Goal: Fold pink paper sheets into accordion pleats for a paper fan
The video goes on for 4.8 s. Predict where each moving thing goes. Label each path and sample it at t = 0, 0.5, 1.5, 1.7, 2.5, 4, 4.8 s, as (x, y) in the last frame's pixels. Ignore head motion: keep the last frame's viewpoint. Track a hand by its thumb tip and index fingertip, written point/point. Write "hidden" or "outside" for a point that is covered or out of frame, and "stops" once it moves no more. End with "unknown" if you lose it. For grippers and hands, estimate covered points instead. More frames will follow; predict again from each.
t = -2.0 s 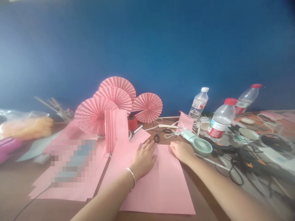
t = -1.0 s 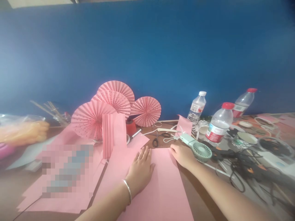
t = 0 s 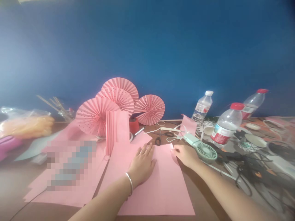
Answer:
large pink paper sheet: (145, 182) (145, 182) (143, 182) (143, 182) (141, 181) (136, 177) (133, 176)
narrow pink paper strip: hidden hidden (171, 178) (170, 178) (170, 179) (171, 182) (179, 199)
right hand: (174, 149)/(179, 155) (174, 149)/(179, 155) (174, 150)/(180, 156) (173, 149)/(179, 155) (173, 152)/(180, 158) (159, 180)/(158, 153) (161, 176)/(159, 153)

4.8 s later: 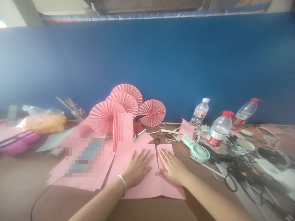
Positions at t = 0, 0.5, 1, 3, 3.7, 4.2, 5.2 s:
large pink paper sheet: (136, 169) (135, 170) (136, 170) (156, 160) (156, 152) (163, 168) (150, 170)
narrow pink paper strip: (170, 170) (174, 168) (178, 165) (178, 146) stops

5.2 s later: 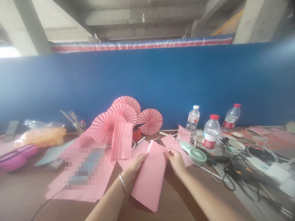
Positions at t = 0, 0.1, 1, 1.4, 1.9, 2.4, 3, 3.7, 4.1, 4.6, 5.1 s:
large pink paper sheet: (151, 175) (151, 174) (150, 175) (150, 175) (150, 175) (144, 151) (154, 154) (155, 163) stops
left hand: (150, 155)/(154, 159) (152, 159)/(154, 159) (152, 161)/(152, 157) (152, 160)/(152, 157) (152, 160)/(151, 157) (140, 148)/(138, 146) (135, 148)/(134, 143) (143, 155)/(144, 152) stops
right hand: (165, 152)/(166, 155) (165, 151)/(165, 154) (166, 150)/(164, 153) (166, 150)/(164, 154) (166, 150)/(165, 155) (158, 160)/(157, 162) (170, 149)/(169, 149) (170, 149)/(169, 149) (170, 148)/(171, 146) stops

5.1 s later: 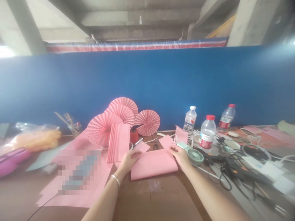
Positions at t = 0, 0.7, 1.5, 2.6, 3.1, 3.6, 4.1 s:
left hand: (139, 157)/(141, 153) (138, 155)/(139, 153) stops

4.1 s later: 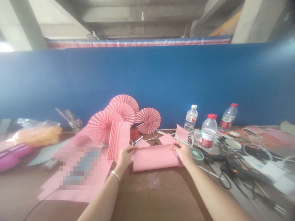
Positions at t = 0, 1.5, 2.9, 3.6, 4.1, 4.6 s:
large pink paper sheet: (156, 157) (156, 158) (153, 155) (150, 167) stops
left hand: (136, 150)/(137, 149) (136, 150)/(137, 148) (132, 163)/(135, 162) (131, 177)/(139, 177) (137, 184)/(144, 181) (147, 177)/(151, 175)
right hand: (173, 145)/(173, 146) (172, 145)/(172, 144) (175, 160)/(176, 162) (173, 173)/(172, 178) (166, 179)/(165, 179) (158, 176)/(155, 173)

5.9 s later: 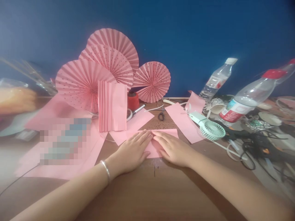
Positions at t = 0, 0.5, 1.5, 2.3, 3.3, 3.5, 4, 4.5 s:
large pink paper sheet: (152, 144) (150, 144) (153, 151) (149, 150) (152, 148) (152, 148) (153, 147) (152, 145)
left hand: (149, 152)/(154, 136) (146, 155)/(149, 136) (134, 138)/(136, 139) (137, 148)/(140, 135) (133, 135)/(137, 133) (133, 135)/(138, 134) (132, 134)/(136, 133) (130, 133)/(133, 133)
right hand: (159, 150)/(152, 139) (159, 151)/(158, 130) (169, 135)/(168, 133) (167, 154)/(162, 151) (176, 128)/(174, 125) (175, 128)/(174, 124) (176, 127)/(175, 124) (177, 126)/(177, 124)

